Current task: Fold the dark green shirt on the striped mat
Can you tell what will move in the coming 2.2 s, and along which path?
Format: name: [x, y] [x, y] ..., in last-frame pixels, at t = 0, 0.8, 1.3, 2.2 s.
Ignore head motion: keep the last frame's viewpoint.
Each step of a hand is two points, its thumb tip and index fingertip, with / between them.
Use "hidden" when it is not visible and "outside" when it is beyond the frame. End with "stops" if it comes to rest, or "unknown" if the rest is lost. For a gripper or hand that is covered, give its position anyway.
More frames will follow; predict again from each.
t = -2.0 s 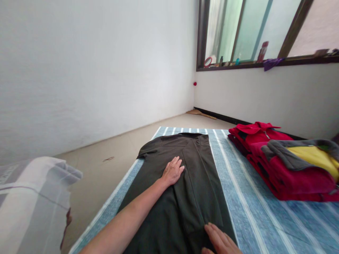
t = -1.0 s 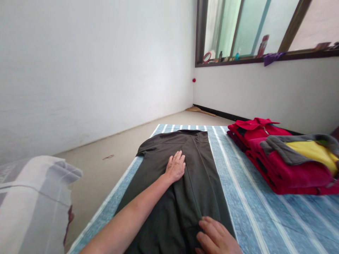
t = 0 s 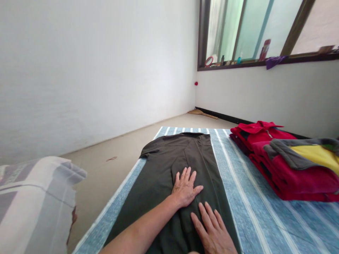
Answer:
right hand: [187, 251]/[191, 216] [197, 234]/[191, 216] [194, 233]/[191, 216] [195, 231]/[191, 215]

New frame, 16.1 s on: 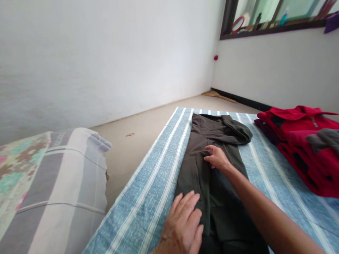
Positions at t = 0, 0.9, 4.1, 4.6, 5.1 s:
dark green shirt: [215, 180] [210, 152] [212, 139] [210, 142] [209, 144]
left hand: [199, 224]/[202, 217] [210, 167]/[203, 152] unknown
right hand: [206, 159]/[204, 149] [199, 131]/[199, 132] [243, 119]/[242, 119] unknown

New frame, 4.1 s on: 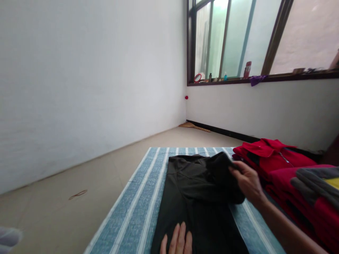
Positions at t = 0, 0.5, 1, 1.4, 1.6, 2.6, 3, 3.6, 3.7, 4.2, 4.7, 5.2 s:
dark green shirt: [199, 206] [198, 204] [197, 203] [193, 202] [193, 203] [197, 205] [197, 204] [196, 204] [196, 205] [196, 209] [203, 240] outside

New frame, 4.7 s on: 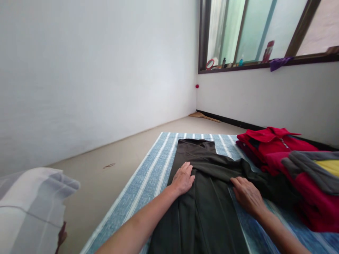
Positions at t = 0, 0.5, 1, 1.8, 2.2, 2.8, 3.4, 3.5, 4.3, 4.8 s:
dark green shirt: [199, 194] [202, 208] [206, 222] [203, 214] [202, 210] [202, 210] [201, 210] [201, 210] [198, 208] [198, 207]
left hand: [193, 176]/[192, 166] [196, 183]/[196, 171] [200, 185]/[199, 173] [189, 175]/[197, 173] [190, 173]/[197, 172] [186, 172]/[193, 170] [171, 201]/[174, 189] [173, 202]/[173, 189] [176, 207]/[173, 190] [180, 211]/[179, 193]
right hand: [236, 186]/[230, 183] [238, 184]/[235, 182] [240, 184]/[237, 182] [238, 185]/[235, 182] [237, 184]/[234, 182] [237, 185]/[234, 182] [232, 186]/[228, 181] [221, 190]/[216, 187] [192, 201]/[194, 203] [197, 200]/[197, 205]

